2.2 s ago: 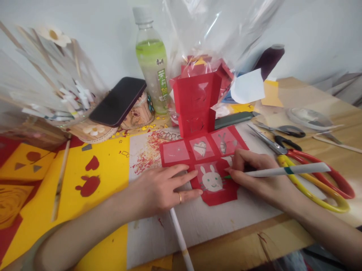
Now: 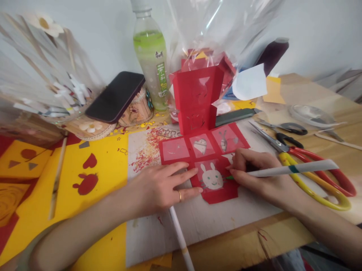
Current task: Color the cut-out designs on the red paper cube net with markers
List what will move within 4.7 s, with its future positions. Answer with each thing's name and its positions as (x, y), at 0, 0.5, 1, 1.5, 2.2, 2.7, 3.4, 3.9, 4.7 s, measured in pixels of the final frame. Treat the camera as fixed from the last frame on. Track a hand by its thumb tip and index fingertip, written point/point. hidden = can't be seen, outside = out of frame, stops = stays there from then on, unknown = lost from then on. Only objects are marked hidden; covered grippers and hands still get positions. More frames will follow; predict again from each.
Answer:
white marker with green tip and band: (282, 170) (282, 169) (280, 171) (285, 168) (281, 170) (280, 170) (286, 170) (284, 173) (294, 166)
right hand: (230, 171)/(248, 177) (231, 169)/(248, 176) (229, 168)/(247, 176) (232, 170)/(251, 176) (231, 170)/(248, 178) (230, 168)/(247, 175) (231, 170)/(251, 176) (231, 173)/(250, 179) (236, 157)/(255, 168)

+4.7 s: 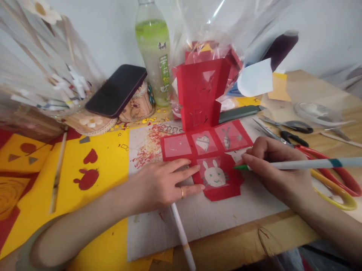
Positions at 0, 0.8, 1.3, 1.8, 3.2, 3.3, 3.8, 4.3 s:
white marker with green tip and band: (303, 164) (260, 185) stops
right hand: (240, 154)/(259, 166) (217, 183)/(231, 188) stops

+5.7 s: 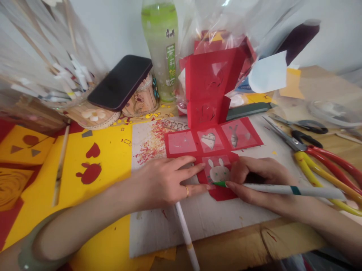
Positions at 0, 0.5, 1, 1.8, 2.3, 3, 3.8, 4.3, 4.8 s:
white marker with green tip and band: (278, 189) (277, 186) (289, 180) (304, 172) (305, 185) (238, 178) (198, 151) (198, 145) (191, 136)
white marker with dark band: (186, 232) (186, 232) (186, 233) (187, 224) (148, 138) (162, 138) (158, 129) (153, 137) (149, 138)
left hand: (191, 184)/(210, 187) (191, 183)/(209, 187) (191, 184)/(209, 187) (186, 177)/(208, 176) (176, 139)/(187, 137) (186, 143)/(203, 160) (178, 135)/(177, 161) (168, 130)/(193, 156) (163, 126)/(193, 148)
right hand: (227, 182)/(244, 191) (226, 179)/(244, 187) (233, 169)/(250, 176) (246, 153)/(252, 157) (265, 163)/(263, 173) (210, 172)/(220, 186) (170, 168)/(161, 175) (171, 162)/(165, 174) (170, 147)/(170, 164)

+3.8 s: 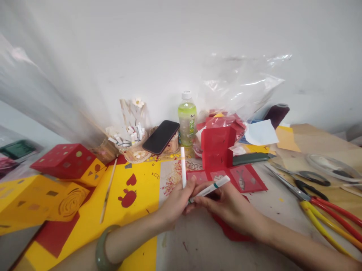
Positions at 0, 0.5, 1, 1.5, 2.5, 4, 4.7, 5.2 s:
white marker with green tip and band: (210, 189) (210, 184) (206, 178) (200, 168) (134, 106) hidden hidden hidden
white marker with dark band: (184, 170) (180, 175) (178, 176) (191, 169) (130, 108) hidden hidden hidden
white marker with red tip and band: hidden hidden hidden hidden hidden hidden (136, 128) (199, 196)
left hand: (197, 176)/(195, 196) (191, 172)/(207, 193) (190, 170)/(207, 187) (209, 197)/(202, 182) (210, 198)/(211, 192) (210, 203)/(213, 195) (208, 192)/(206, 195) (200, 188)/(204, 187)
right hand: (193, 199)/(187, 203) (194, 194)/(190, 202) (194, 184)/(194, 195) (194, 161)/(197, 161) (126, 107)/(131, 109) (119, 132)/(122, 133) (141, 93)/(146, 95) (198, 162)/(201, 167)

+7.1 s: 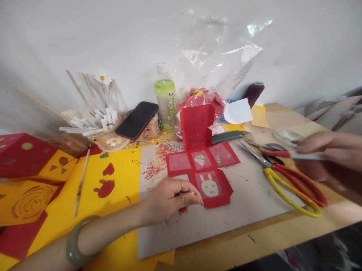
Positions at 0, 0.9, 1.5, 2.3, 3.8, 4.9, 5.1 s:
white marker with red tip and band: (300, 156) (238, 170) stops
left hand: (198, 195)/(200, 204) (196, 203)/(196, 191) stops
right hand: (318, 146)/(285, 154) (212, 170)/(221, 174) (212, 173)/(221, 177) (211, 174)/(222, 178) (211, 172)/(221, 177) (210, 171)/(217, 175) (210, 171)/(218, 175)

